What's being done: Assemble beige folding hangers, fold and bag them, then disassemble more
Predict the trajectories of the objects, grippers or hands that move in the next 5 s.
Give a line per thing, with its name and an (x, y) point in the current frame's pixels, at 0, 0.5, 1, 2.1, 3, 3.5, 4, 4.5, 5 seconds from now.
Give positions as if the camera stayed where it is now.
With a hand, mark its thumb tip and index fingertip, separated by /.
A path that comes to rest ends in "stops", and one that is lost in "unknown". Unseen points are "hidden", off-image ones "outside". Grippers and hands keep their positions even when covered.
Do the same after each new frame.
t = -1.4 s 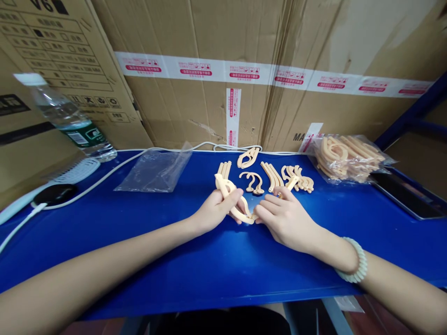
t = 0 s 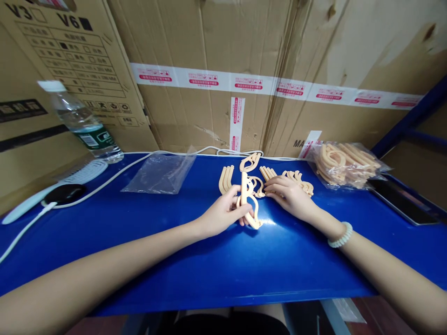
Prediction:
beige folding hanger: (248, 202) (244, 189) (239, 196) (242, 194) (242, 211) (241, 213) (222, 217) (220, 211) (231, 208)
beige hanger clip piece: hidden hidden hidden (270, 205) (265, 219) (260, 217) (290, 171) (293, 180) hidden
beige hanger hook: (255, 207) (247, 201) (259, 227) (238, 236) (229, 236) (227, 241) (226, 228) (233, 210) (239, 196)
left hand: (256, 205)/(251, 198) (248, 194)/(249, 184) (240, 199)/(241, 187) (233, 197)/(241, 188) (241, 211)/(235, 212) (238, 212)/(232, 217) (235, 195)/(237, 202) (225, 183)/(223, 187) (231, 186)/(226, 187)
right hand: (268, 193)/(263, 192) (256, 195)/(258, 182) (255, 203)/(256, 192) (258, 189)/(256, 196) (249, 211)/(252, 225) (248, 217)/(258, 229) (287, 170)/(281, 175) (301, 182)/(288, 186) (254, 226)/(243, 214)

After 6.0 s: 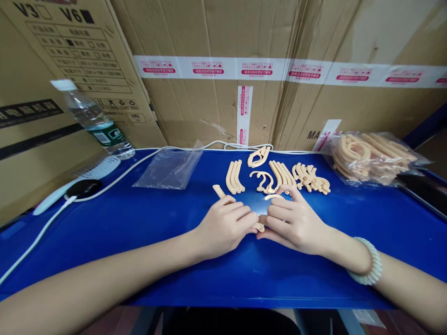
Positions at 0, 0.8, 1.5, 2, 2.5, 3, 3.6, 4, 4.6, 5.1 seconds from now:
beige hanger hook: (272, 198) (271, 190) (266, 183) (271, 182) (271, 182) hidden hidden hidden hidden hidden
left hand: (259, 223)/(251, 225) (229, 188)/(233, 188) (233, 194)/(233, 191) (248, 218)/(250, 190) (247, 218)/(249, 186) (244, 212)/(248, 184) (246, 211)/(248, 184) (244, 209)/(248, 182) (253, 220)/(260, 220) (251, 219)/(259, 218)
right hand: (259, 231)/(262, 224) (270, 197)/(264, 191) (263, 193)/(257, 186) (308, 195)/(294, 174) (311, 186)/(304, 181) (316, 195)/(300, 181) (318, 186)/(308, 183) (318, 170)/(307, 168) (274, 156)/(261, 150) (270, 155)/(260, 145)

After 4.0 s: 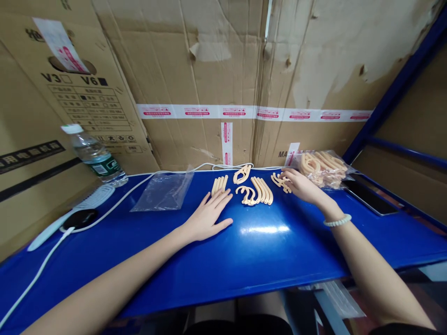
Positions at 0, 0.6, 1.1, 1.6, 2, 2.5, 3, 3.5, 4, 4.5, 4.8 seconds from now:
beige folding hanger: (242, 174) (241, 174) (240, 170) (245, 213) (244, 209) (233, 206) (233, 219) (228, 232) (227, 233) (222, 224) (230, 224)
beige hanger clip piece: hidden hidden hidden hidden hidden (261, 177) (265, 192) (262, 204) (263, 218) (287, 169) (289, 179)
left hand: (231, 219)/(233, 196) (237, 226)/(243, 226) (236, 225)/(242, 224) (238, 215)/(238, 198) (233, 215)/(231, 209) (222, 200)/(220, 204) (237, 210)/(236, 219) (239, 216)/(240, 227) (240, 217)/(232, 229) (238, 204)/(238, 213) (238, 205)/(237, 206)
right hand: (283, 182)/(277, 180) (252, 172)/(242, 168) (249, 172)/(240, 164) (257, 207)/(242, 201) (252, 209)/(247, 196) (260, 190)/(263, 193) (249, 206)/(251, 204) (248, 210)/(243, 215) (251, 215)/(245, 223) (282, 174)/(279, 177) (288, 179)/(285, 176)

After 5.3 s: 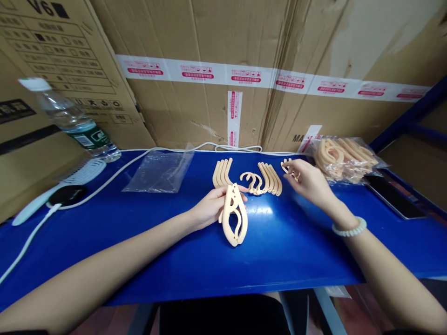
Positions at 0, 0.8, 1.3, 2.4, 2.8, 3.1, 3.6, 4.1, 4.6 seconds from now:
beige folding hanger: (234, 215) (238, 200) (237, 198) (234, 193) (232, 193) (237, 194) (239, 198) (235, 195) (237, 194)
curved beige hanger arm: hidden (264, 183) (281, 191) (282, 179) (280, 177) stops
beige hanger hook: hidden hidden (243, 203) (241, 196) (239, 196) (243, 208) (247, 208) (249, 217) (237, 215)
left hand: (240, 198)/(245, 192) (243, 199)/(246, 194) (240, 193)/(235, 207) (238, 190)/(235, 205) (235, 189)/(236, 189) (238, 197)/(242, 193) (239, 201)/(244, 191) (234, 196)/(239, 186) (231, 196)/(239, 185)
right hand: (285, 176)/(282, 170) (251, 215)/(250, 217) (254, 217)/(253, 223) (292, 191)/(286, 194) (284, 188)/(280, 191) (260, 207)/(244, 197) (254, 211)/(246, 207) (252, 223)/(249, 216) (262, 194)/(259, 188)

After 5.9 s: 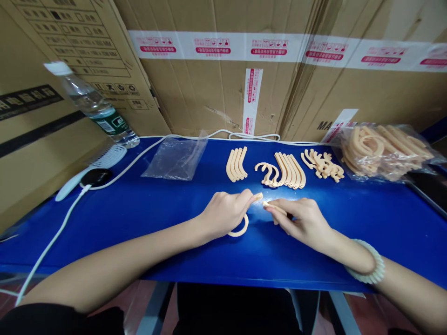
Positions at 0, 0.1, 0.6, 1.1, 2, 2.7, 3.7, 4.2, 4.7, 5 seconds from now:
beige folding hanger: (244, 208) (241, 204) (238, 201) (239, 194) (250, 201) (231, 187) hidden hidden hidden hidden
beige hanger hook: (242, 230) (241, 224) (249, 204) (254, 193) (278, 195) (275, 208) (274, 175) (275, 177) (265, 161) (266, 161)
left hand: (254, 197)/(246, 206) (249, 192)/(245, 202) (244, 180)/(243, 182) (240, 175)/(237, 177) (258, 212)/(261, 209) (259, 213)/(253, 223) (230, 181)/(235, 180) (242, 195)/(250, 176) (244, 198)/(252, 176) (245, 199)/(252, 176)
right hand: (269, 208)/(272, 220) (275, 198)/(274, 209) (326, 159)/(316, 161) (316, 166)/(302, 162) (266, 215)/(265, 209) (264, 218)/(264, 213) (274, 181)/(267, 178) (277, 187)/(268, 174) (264, 167)/(260, 164) (274, 186)/(274, 162)

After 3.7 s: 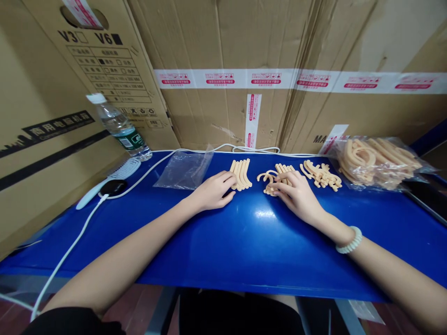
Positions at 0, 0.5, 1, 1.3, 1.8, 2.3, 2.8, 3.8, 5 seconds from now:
beige hanger hook: (274, 184) (275, 186) (265, 172) stops
left hand: (234, 190)/(238, 189) (244, 203)/(252, 185) (247, 206)/(254, 186) (247, 208)/(253, 185) (252, 207)/(254, 180) (254, 198)/(255, 174) (253, 196)/(255, 174) (232, 185)/(238, 179) (230, 183)/(237, 176)
right hand: (274, 190)/(268, 187) (277, 196)/(268, 184) (265, 177)/(261, 174) (274, 194)/(273, 172) (277, 195)/(274, 172) (310, 179)/(304, 166) (313, 169)/(309, 161) (281, 204)/(278, 206) (281, 203)/(278, 206)

